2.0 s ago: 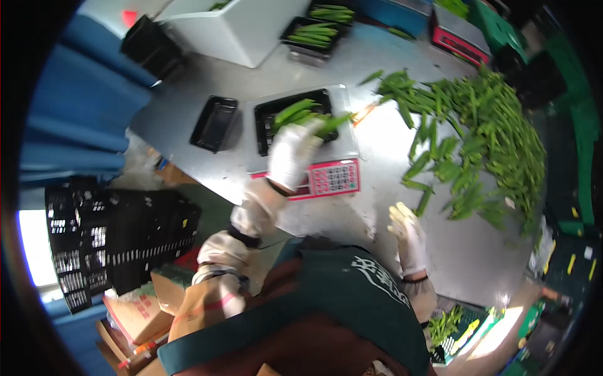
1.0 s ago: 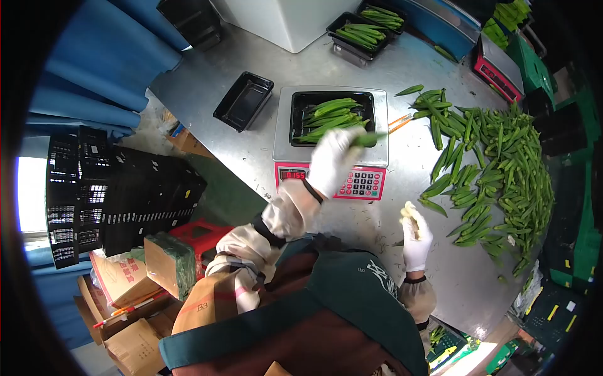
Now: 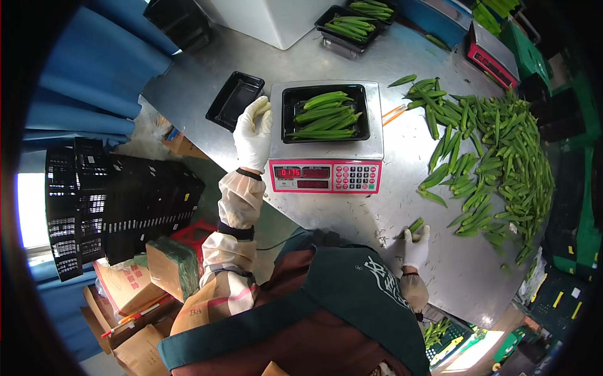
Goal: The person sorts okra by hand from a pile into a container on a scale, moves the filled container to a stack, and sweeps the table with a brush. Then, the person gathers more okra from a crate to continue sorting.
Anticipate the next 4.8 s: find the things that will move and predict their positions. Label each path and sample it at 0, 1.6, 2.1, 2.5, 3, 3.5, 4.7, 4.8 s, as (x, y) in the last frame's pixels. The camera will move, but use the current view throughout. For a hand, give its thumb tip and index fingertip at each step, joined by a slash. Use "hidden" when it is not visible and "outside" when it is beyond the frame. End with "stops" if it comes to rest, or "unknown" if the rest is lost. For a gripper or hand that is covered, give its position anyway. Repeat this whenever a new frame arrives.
black plastic tray: (325, 114) hidden (373, 1) (373, 1) outside (373, 6) stops
okra pod: (416, 226) hidden (427, 215) (428, 215) (430, 213) (428, 218) (425, 222) (423, 223)

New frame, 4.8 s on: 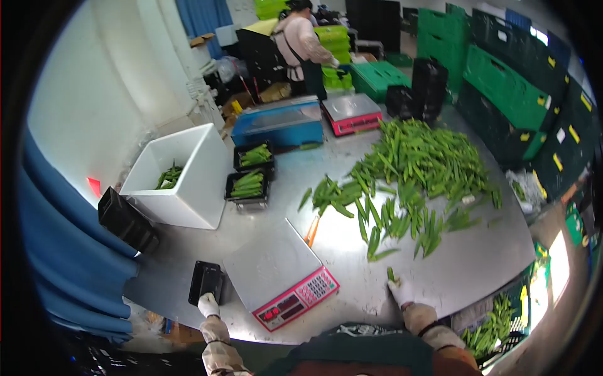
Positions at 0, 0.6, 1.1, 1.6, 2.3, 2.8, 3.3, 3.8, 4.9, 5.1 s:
black plastic tray: (206, 283) (251, 259) (257, 270) stops
okra pod: (391, 274) (398, 268) (439, 253) (436, 243) hidden hidden hidden hidden hidden hidden
bunch of okra pods: hidden hidden hidden (382, 258) (399, 245) (423, 227) (420, 232) (421, 243) (417, 247) (428, 256)
bunch of okra pods: hidden hidden hidden hidden (475, 222) (464, 221) (465, 211) (459, 208) (453, 237) (442, 253)
left hand: (210, 293)/(211, 296) (248, 285)/(244, 281) (363, 262)/(364, 255) (381, 260)/(383, 250) (409, 246)/(405, 242) (434, 228)/(425, 221) (429, 232)/(424, 224) (426, 241)/(424, 232) (432, 244)/(430, 243) (430, 237)/(435, 243)
right hand: (388, 282)/(394, 281) (397, 273)/(398, 269) (434, 258)/(436, 254) (434, 247)/(438, 243) (474, 219)/(475, 222) (461, 224)/(466, 227) (462, 213)/(469, 212) (457, 211)/(464, 207) (453, 235)/(449, 230) (447, 245)/(437, 245)

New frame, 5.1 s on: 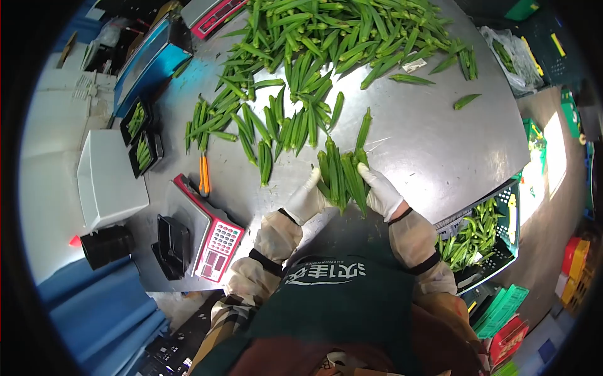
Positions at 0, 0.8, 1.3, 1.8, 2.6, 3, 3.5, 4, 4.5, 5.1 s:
black plastic tray: (173, 243) (173, 243) (173, 243) (173, 243) (173, 243) (173, 244) (155, 221) (124, 128) (131, 121) (129, 120)
bunch of okra pods: (339, 177) (273, 217) (195, 246) (174, 246) (173, 247) (173, 247) hidden hidden hidden hidden
left hand: (317, 167)/(341, 164) (259, 235)/(269, 209) (167, 261)/(181, 233) (160, 253)/(153, 238) (166, 276)/(167, 271) (174, 271)/(177, 268) (150, 244)/(154, 241) (116, 152)/(120, 149) (119, 142)/(124, 144) (135, 219)/(129, 221)
right hand: (361, 165)/(348, 161) (271, 240)/(267, 206) (232, 247)/(227, 233) (258, 237)/(257, 227) (309, 211)/(304, 211) (309, 210)/(305, 211) (310, 211)/(305, 216) (305, 216)/(303, 221) (304, 210)/(302, 216) (307, 204)/(308, 206)

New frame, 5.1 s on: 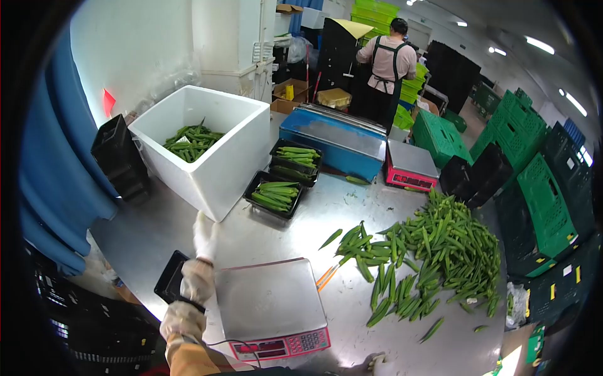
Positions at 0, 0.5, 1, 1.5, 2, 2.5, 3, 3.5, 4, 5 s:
black plastic tray: (172, 277) (187, 282) (186, 280) (186, 258) (263, 300) (255, 300) stops
bunch of okra pods: hidden hidden hidden hidden hidden (391, 298) (393, 287) (404, 279) (392, 290) (404, 310)
bunch of okra pods: hidden hidden hidden hidden hidden hidden (448, 318) (442, 302) (454, 327) (440, 309)
left hand: (214, 226)/(200, 214) (192, 299)/(190, 297) (190, 296)/(190, 294) (205, 300)/(202, 295) (314, 334)/(319, 323) (402, 301)/(400, 295) (394, 293)/(393, 285) (412, 285)/(407, 279) (399, 298)/(397, 287) (409, 316)/(407, 303)
right hand: (379, 352)/(375, 353) (380, 355)/(375, 359) (378, 359)/(374, 359) (373, 359)/(372, 358) (386, 357)/(382, 355) (413, 289)/(420, 282) (450, 320)/(447, 316) (440, 304)/(443, 296) (449, 326)/(451, 326) (437, 316)/(439, 313)

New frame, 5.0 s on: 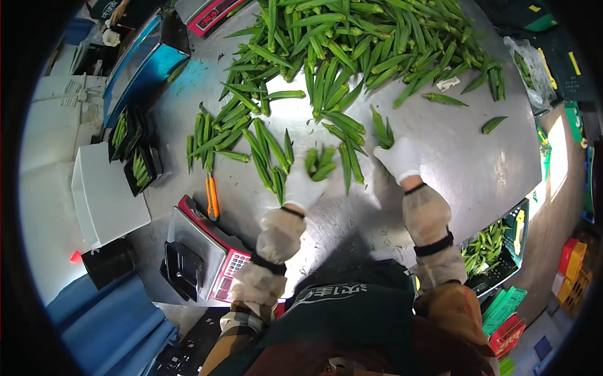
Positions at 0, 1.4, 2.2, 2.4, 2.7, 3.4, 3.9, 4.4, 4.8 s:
black plastic tray: (183, 268) (183, 268) (183, 268) (183, 268) (183, 268) (183, 268) (183, 265) (158, 244) (136, 175)
bunch of okra pods: (319, 164) (286, 238) (236, 277) (189, 290) (179, 288) (178, 289) (178, 289) hidden hidden
bunch of okra pods: (383, 132) (323, 243) hidden hidden hidden hidden hidden hidden hidden
okra pod: hidden hidden hidden hidden (209, 290) (330, 240) (329, 243) stops
left hand: (324, 175)/(307, 159) (284, 260)/(300, 233) (230, 297)/(220, 274) (188, 303)/(178, 281) (163, 293)/(160, 276) (171, 304)/(171, 296) (186, 288)/(177, 285) (155, 267)/(156, 262) (125, 196)/(127, 192)
right hand: (379, 148)/(386, 137) (325, 252)/(309, 238) (230, 281)/(228, 273) (184, 294)/(186, 286) (191, 283)/(195, 271) (328, 225)/(319, 226) (326, 230)/(317, 231) (326, 230)/(320, 239) (331, 226)/(326, 232)

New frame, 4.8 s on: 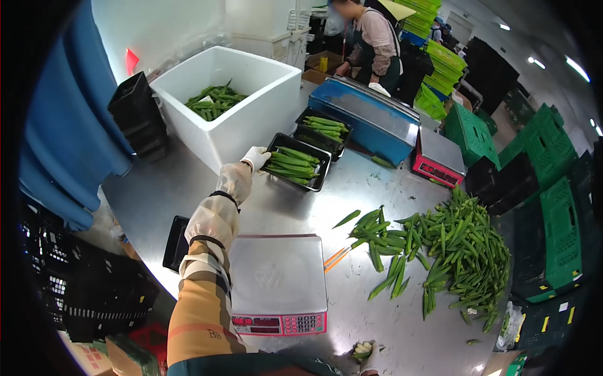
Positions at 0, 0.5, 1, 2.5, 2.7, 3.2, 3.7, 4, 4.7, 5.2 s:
left hand: (271, 154)/(273, 154) (268, 152)/(265, 149) (262, 151)/(262, 148) (265, 157)/(263, 157) (265, 164)/(261, 164) (266, 168)/(263, 168) (265, 170)/(259, 170) (265, 164)/(259, 163) (267, 152)/(266, 152) (268, 157)/(260, 157)

